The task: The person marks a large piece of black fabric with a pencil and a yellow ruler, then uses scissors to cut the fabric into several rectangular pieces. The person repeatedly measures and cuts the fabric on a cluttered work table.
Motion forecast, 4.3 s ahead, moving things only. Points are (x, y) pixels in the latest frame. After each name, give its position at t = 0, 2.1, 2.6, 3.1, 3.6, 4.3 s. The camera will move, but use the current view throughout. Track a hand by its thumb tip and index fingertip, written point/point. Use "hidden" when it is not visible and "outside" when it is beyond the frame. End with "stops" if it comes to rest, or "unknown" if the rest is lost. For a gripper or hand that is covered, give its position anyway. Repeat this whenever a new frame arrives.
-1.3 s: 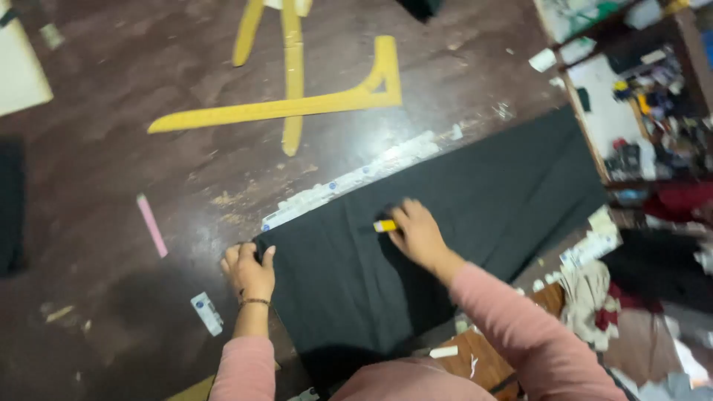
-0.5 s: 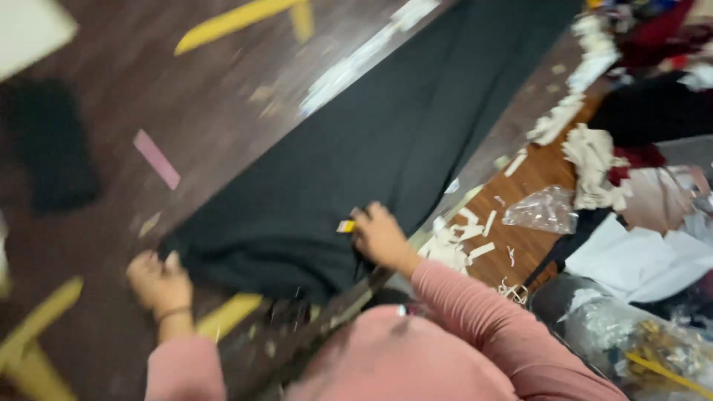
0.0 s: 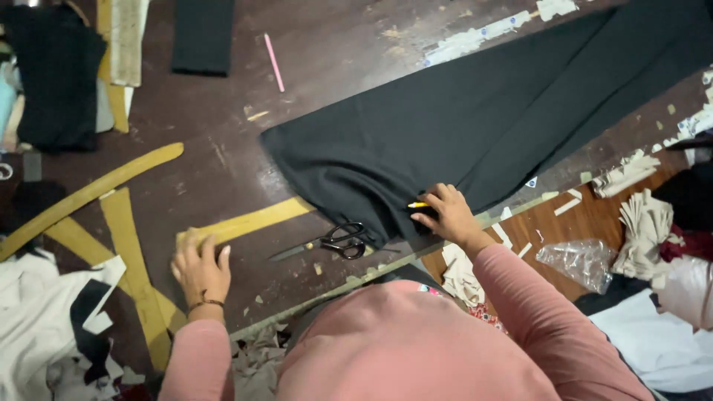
large black fabric: (479, 128) (492, 104) (566, 67) (565, 76) (538, 106) (553, 91)
yellow pencil: (419, 205) (681, 45) outside (707, 26) (642, 18) (699, 19)
right hand: (414, 216)/(421, 200) (696, 46)/(688, 36) outside outside/(712, 20) (648, 10)/(643, 14) outside/(702, 12)

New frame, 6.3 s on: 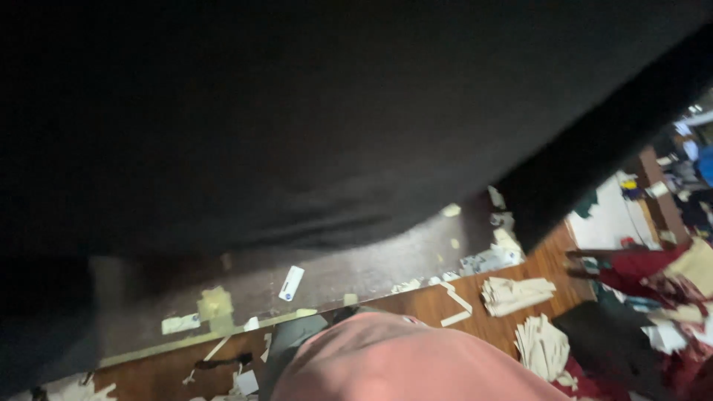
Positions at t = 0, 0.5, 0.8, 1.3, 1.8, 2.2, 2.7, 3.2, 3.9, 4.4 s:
large black fabric: (334, 123) (293, 173) (274, 195) (244, 186) (238, 223) (236, 220) (244, 232) (201, 227) (55, 223) (35, 229)
yellow pencil: hidden hidden hidden (433, 225) (438, 225) (360, 233) (370, 224) (121, 165) (11, 181) outside

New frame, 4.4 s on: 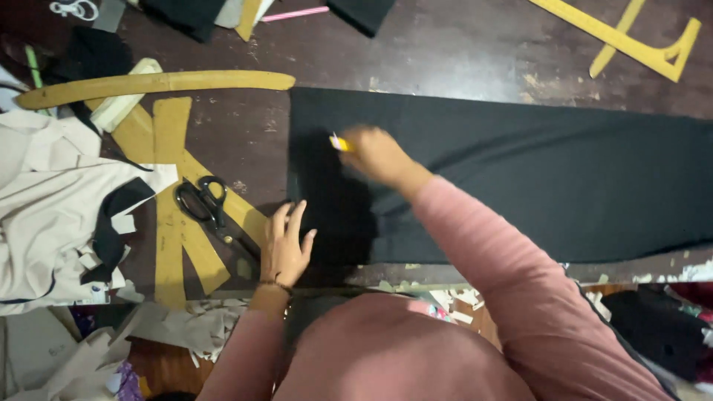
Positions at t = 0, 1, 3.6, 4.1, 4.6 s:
large black fabric: (535, 184) (533, 195) (592, 167) (578, 175) (589, 195)
yellow pencil: (341, 144) (373, 269) outside outside outside
left hand: (313, 233)/(302, 202) (320, 238)/(286, 224) unknown
right hand: (343, 158)/(346, 147) (379, 264)/(377, 258) outside outside outside

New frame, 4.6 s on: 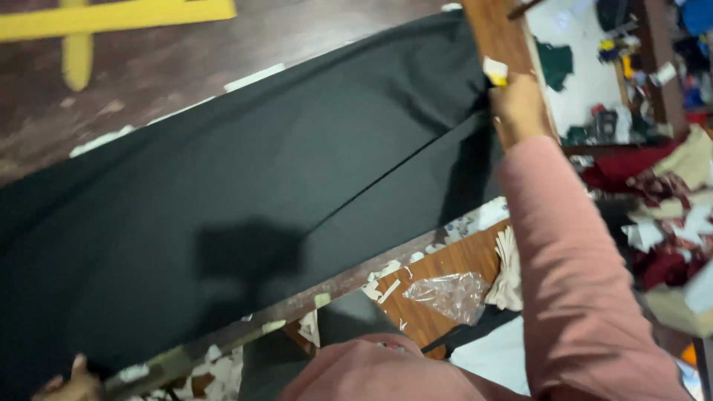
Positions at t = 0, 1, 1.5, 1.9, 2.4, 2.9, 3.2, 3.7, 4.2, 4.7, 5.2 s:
large black fabric: (239, 212) (208, 228) (194, 239) (137, 271) (117, 260) (156, 258) (116, 288) (227, 254) (157, 213) (51, 240) (51, 240)
yellow pencil: (497, 77) (565, 199) (514, 184) (276, 269) (244, 284) (208, 309) (211, 319) (436, 106) (384, 0) (104, 221) outside
left hand: (79, 352)/(60, 380) (57, 392)/outside (46, 396)/outside outside outside outside outside unknown
right hand: (494, 89)/(497, 87) (539, 191)/(544, 192) (504, 181)/(505, 177) (290, 269)/(270, 253) (258, 285)/(241, 266) (223, 313)/(206, 292) (203, 306)/(228, 289) (429, 94)/(444, 84) outside (109, 224)/(91, 206) outside

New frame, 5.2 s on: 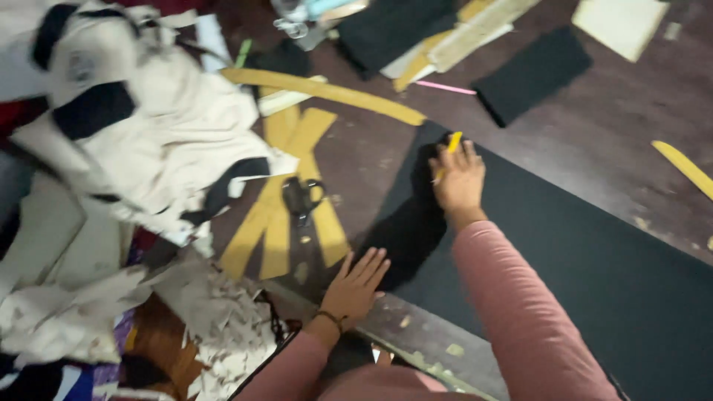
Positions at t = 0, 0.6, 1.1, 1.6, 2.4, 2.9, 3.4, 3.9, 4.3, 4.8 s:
yellow pencil: (449, 153) (374, 189) (352, 183) (352, 183) (352, 183) (352, 183) (352, 183) (352, 183) (352, 183) (352, 158)
black scissors: (302, 206) (302, 206) (283, 195) (273, 203) (314, 204) (317, 199) stops
yellow cardboard collar template: (276, 234) (262, 217) (250, 216) (250, 216) (250, 216) (252, 215) (245, 214) (262, 177) (259, 195) (298, 153)
yellow cardboard strip template: (276, 189) (265, 192) (288, 117) stops
left hand: (388, 293)/(391, 261) (303, 247)/(308, 220) (283, 232)/(268, 205) (261, 236)/(252, 218) (306, 229)/(298, 215) (255, 199)/(241, 180) (243, 195)/(237, 176) (287, 184)/(282, 175) (301, 175)/(287, 171) (301, 175)/(288, 173)
right hand: (432, 160)/(440, 146) (374, 217)/(363, 199) (365, 226)/(356, 204) (386, 301)/(385, 297) (368, 315)/(365, 311) (378, 306)/(376, 301) (382, 301)/(381, 297) (381, 297)/(382, 294) (366, 269)/(370, 267) (347, 166)/(354, 158)

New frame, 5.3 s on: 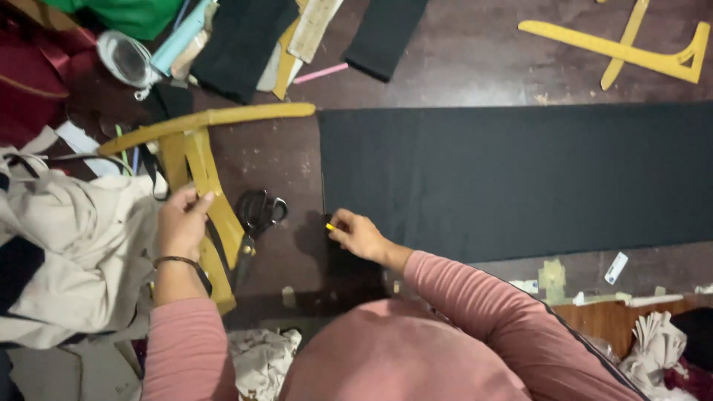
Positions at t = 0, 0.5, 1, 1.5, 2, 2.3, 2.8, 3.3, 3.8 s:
yellow pencil: (332, 227) (377, 267) (512, 240) (520, 232) (516, 238) (514, 239) (513, 237) stops
yellow cardboard collar template: (206, 200) (260, 238) (423, 240) (437, 242) (425, 240) stops
left hand: (211, 192)/(202, 191) (263, 241)/(239, 221) (409, 257)/(404, 255) (351, 275)/(348, 264) (338, 255)/(315, 248) (325, 254)/(317, 253) (340, 263)/(337, 259) (331, 264)/(332, 260) (328, 268)/(336, 260)
right hand: (331, 235)/(332, 230) (364, 280)/(357, 263) (488, 244)/(497, 236) (492, 241)/(507, 227) (495, 244)/(505, 237) (494, 247)/(502, 237) (496, 244)/(502, 236) (497, 238)/(500, 233) (500, 237)/(503, 235)

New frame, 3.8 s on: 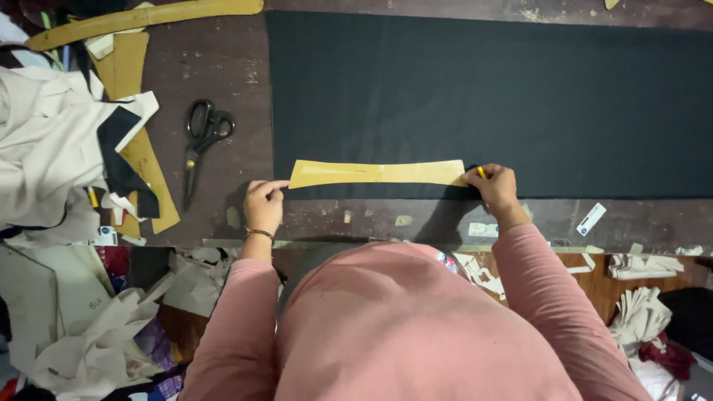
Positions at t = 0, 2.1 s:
yellow cardboard collar template: (379, 173) (363, 186)
left hand: (278, 193)/(286, 185) (394, 225)/(387, 218)
right hand: (464, 177)/(469, 175) outside

